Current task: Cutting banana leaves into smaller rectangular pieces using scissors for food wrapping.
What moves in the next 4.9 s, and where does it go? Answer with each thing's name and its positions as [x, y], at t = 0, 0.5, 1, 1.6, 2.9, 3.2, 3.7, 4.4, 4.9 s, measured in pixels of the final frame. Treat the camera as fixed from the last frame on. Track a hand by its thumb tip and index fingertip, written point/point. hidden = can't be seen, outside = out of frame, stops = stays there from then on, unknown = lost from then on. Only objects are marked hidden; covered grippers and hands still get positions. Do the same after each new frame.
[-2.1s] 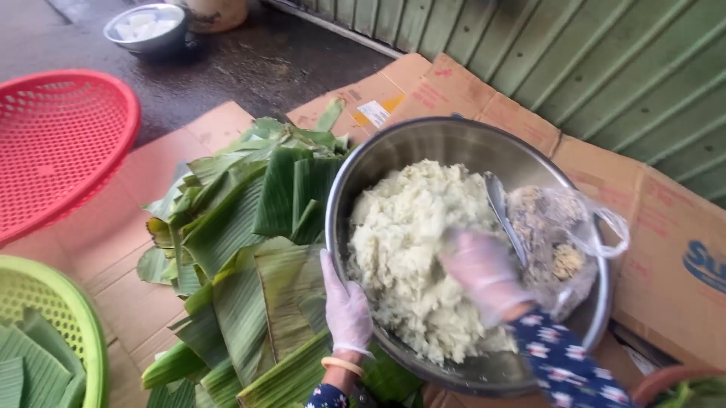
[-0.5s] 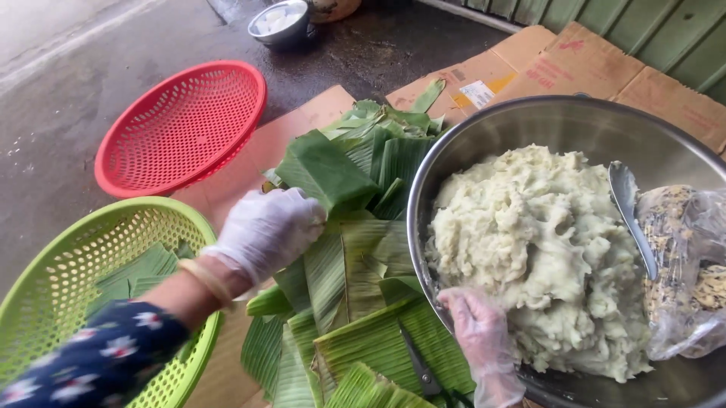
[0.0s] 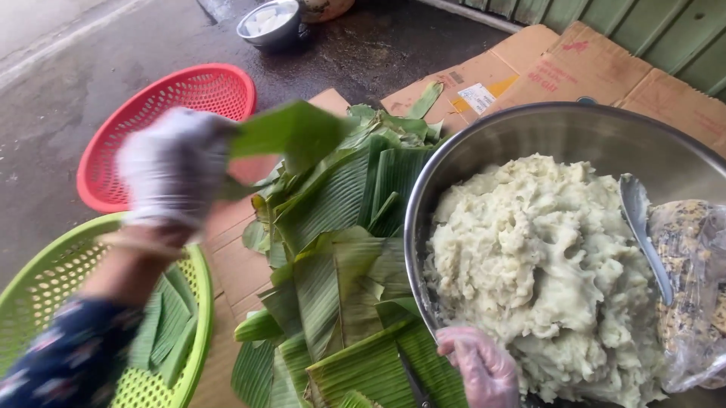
black scissors: [415, 385] [415, 385] [415, 385] [415, 385] [448, 387] [460, 387] [419, 383] [400, 367] [396, 359]
broad green banana leaf: [289, 136] outside outside outside outside stops
torn banana leaf piece: hidden hidden hidden hidden outside [283, 388] [286, 362] [314, 348] [116, 373]
left hand: [229, 120]/[214, 135] outside/[336, 374] [298, 379]/[306, 353] outside outside/[297, 363] [269, 383]/[301, 328] [283, 354]/[309, 320] [306, 335]/[325, 333] [231, 245]/[250, 227]
right hand: [455, 350]/[441, 343] [362, 388]/[375, 391] [337, 390]/[335, 388] [305, 371]/[302, 365] outside outside outside/[415, 386] [387, 397]/[394, 372] [385, 379]/[394, 368]

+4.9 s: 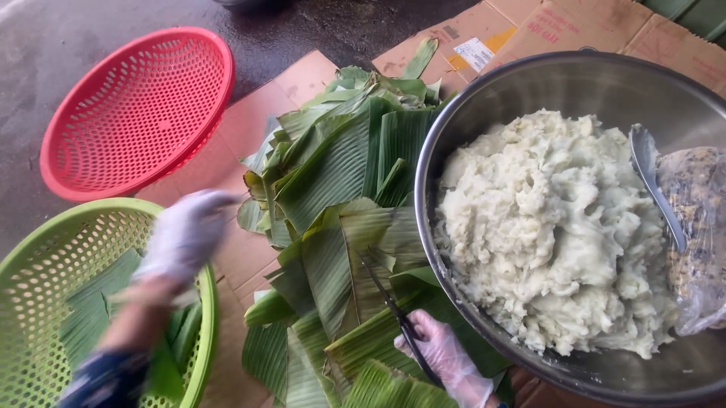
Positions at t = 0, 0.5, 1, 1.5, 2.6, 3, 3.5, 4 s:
black scissors: [403, 323] [402, 323] [403, 316] [412, 318] [423, 323] [413, 326] [395, 363] [387, 336]
rectangular dark banana leaf: hidden [380, 140] [377, 113] [309, 157] [284, 227] [299, 256] [298, 239] [330, 264]
left hand: [222, 219]/[240, 199] [298, 136]/[300, 131] [349, 150]/[347, 136] [253, 181]/[285, 154] [237, 254]/[224, 229] [239, 262]/[244, 252] [239, 259]/[248, 262] [289, 283]/[295, 288]
right hand: [393, 343]/[401, 332] [394, 350]/[401, 331] [395, 339]/[402, 330] [402, 335]/[408, 324] [417, 345]/[419, 328] [409, 350]/[411, 336] [417, 373]/[398, 371] [390, 350]/[383, 354]

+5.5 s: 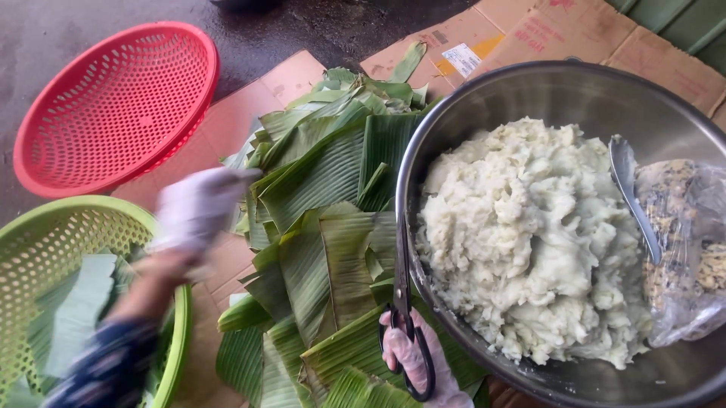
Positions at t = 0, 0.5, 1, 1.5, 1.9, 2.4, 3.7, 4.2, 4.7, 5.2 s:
black scissors: [402, 306] [399, 319] [401, 322] [403, 321] [404, 329] [388, 344] outside outside outside [352, 341]
large square banana leaf: [386, 147] [300, 95] [327, 246] [346, 249] stops
ribbed banana leaf: hidden hidden [291, 181] [291, 181] [318, 216] [284, 246] [286, 291] [272, 371] [222, 339] [280, 247]
tapered banana leaf piece: hidden hidden hidden hidden hidden hidden hidden hidden [65, 277] outside
left hand: [236, 195]/[243, 177] [260, 106]/[265, 84] [253, 250]/[224, 221] [362, 355]/[356, 301] [285, 250]/[290, 247] [264, 277]/[211, 243] [238, 345]/[237, 329] [256, 327]/[253, 323] outside [244, 338]/[250, 324]
right hand: [388, 333]/[381, 322] [386, 353]/[386, 337] [390, 349]/[389, 333] [390, 345]/[391, 330] [389, 358]/[391, 334] [377, 362]/[381, 349] [239, 301]/[247, 260] [276, 318]/[299, 316] [244, 311]/[244, 301] [382, 347]/[380, 313]

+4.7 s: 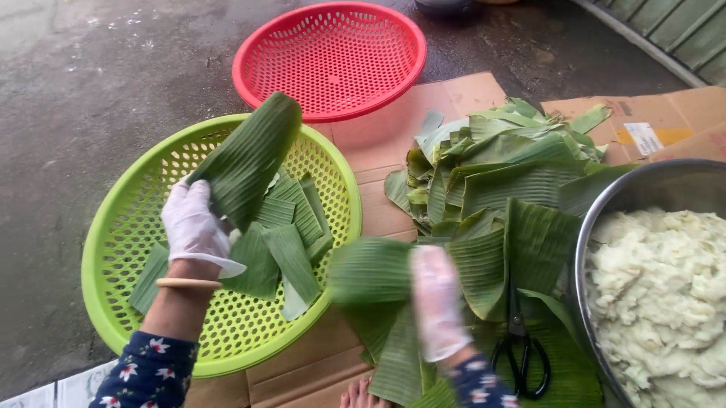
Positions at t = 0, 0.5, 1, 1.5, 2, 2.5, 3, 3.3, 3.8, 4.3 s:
black scissors: [517, 331] [508, 328] [491, 319] [501, 363] [498, 366] [524, 358] [568, 348] [559, 350] [520, 346] [529, 350]
ribbed banana leaf: [372, 272] [462, 224] [438, 231] [435, 232] [450, 291] [459, 324] [480, 376] [410, 276] [284, 188] [238, 212]
tapered banana leaf piece: [247, 159] [211, 276] stops
yellow-green banana leaf: hidden hidden hidden hidden hidden hidden hidden [504, 271] [441, 306] [441, 306]
left hand: [201, 180]/[207, 170] [406, 280]/[419, 271] [421, 276]/[419, 279] [413, 245]/[423, 227] [437, 290]/[448, 279] [470, 314]/[472, 314] [497, 357]/[497, 356] [421, 275]/[426, 265] [288, 203]/[287, 193] [445, 217]/[440, 193]
right hand: [415, 260]/[410, 251] [489, 347]/[498, 319] [479, 354]/[498, 334] [487, 379]/[482, 359] [481, 382]/[474, 369] [492, 382]/[490, 361] [529, 367]/[527, 345] [523, 367]/[525, 345] [496, 369]/[501, 346] [495, 369]/[502, 350]

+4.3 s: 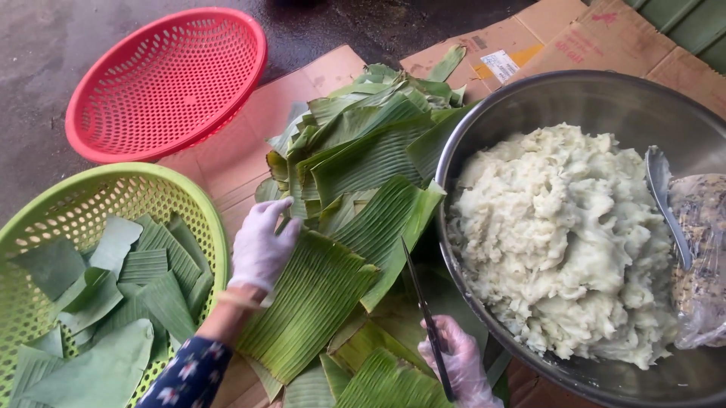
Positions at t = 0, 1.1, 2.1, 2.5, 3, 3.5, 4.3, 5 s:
black scissors: [429, 323] [438, 326] [460, 311] [451, 316] [436, 321] [424, 328] [434, 331] [429, 324]
large square banana leaf: [391, 236] [391, 236] [391, 236] [391, 236] [391, 236] [391, 236] [348, 221] [339, 231]
wide ribbed banana leaf: [365, 161] [369, 259] [339, 128] [318, 262] stops
pale banana leaf strip: hidden hidden hidden [403, 168] [329, 168] [324, 196] [292, 211] [292, 211]
left hand: [300, 221]/[290, 198] [309, 279]/[294, 254] [302, 209]/[303, 214] [410, 159]/[396, 146] [272, 216]/[274, 219] [342, 268]/[327, 226] [271, 250]/[268, 239] [279, 255]/[280, 234]
right hand: [419, 348]/[423, 326] [429, 341]/[426, 325] [444, 334]/[444, 311] [445, 334]/[438, 316] [438, 333]/[425, 317] [411, 349]/[418, 327] [421, 356]/[425, 326] [417, 344]/[422, 329]

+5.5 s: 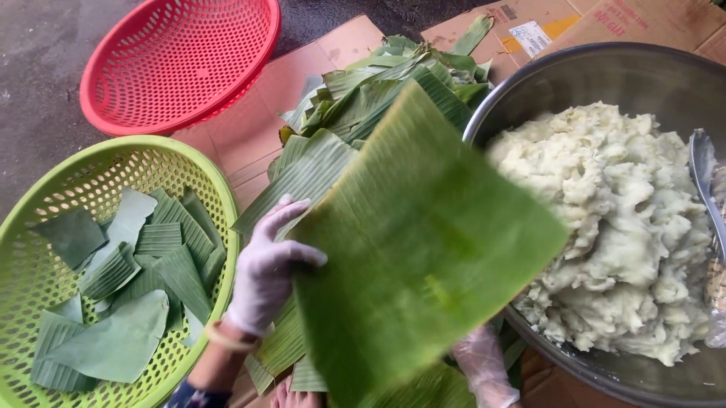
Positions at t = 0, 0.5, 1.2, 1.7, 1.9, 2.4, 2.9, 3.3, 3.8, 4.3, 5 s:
black scissors: hidden hidden [469, 324] [469, 324] [469, 324] [451, 271] [438, 233] [433, 221] [439, 230] [437, 229] [421, 315]
large square banana leaf: [420, 249] [379, 280] [372, 281] [431, 267] [416, 246] [410, 269] [400, 271] [415, 271] [400, 271] [403, 266] [301, 285]
long banana leaf half: hidden hidden hidden [279, 310] [167, 214] [266, 315] [266, 315] [266, 315] [266, 315] [266, 315] hidden
left hand: [317, 262]/[320, 259] [271, 285]/[268, 259] [303, 310]/[306, 292] [213, 304]/[231, 283] [175, 306]/[186, 267] [388, 280]/[394, 258] [369, 292]/[368, 279] [417, 303]/[414, 270] [368, 295]/[364, 279] [358, 290]/[337, 265] [270, 277]/[279, 238]
right hand: [439, 320]/[446, 300] [455, 319]/[460, 306] [406, 308]/[393, 291] [367, 292]/[372, 254] [369, 294]/[370, 257] [453, 330]/[464, 315] [440, 332]/[461, 307] [442, 326]/[454, 307] [450, 331]/[451, 295] [445, 329]/[450, 298] [426, 365]/[426, 331]

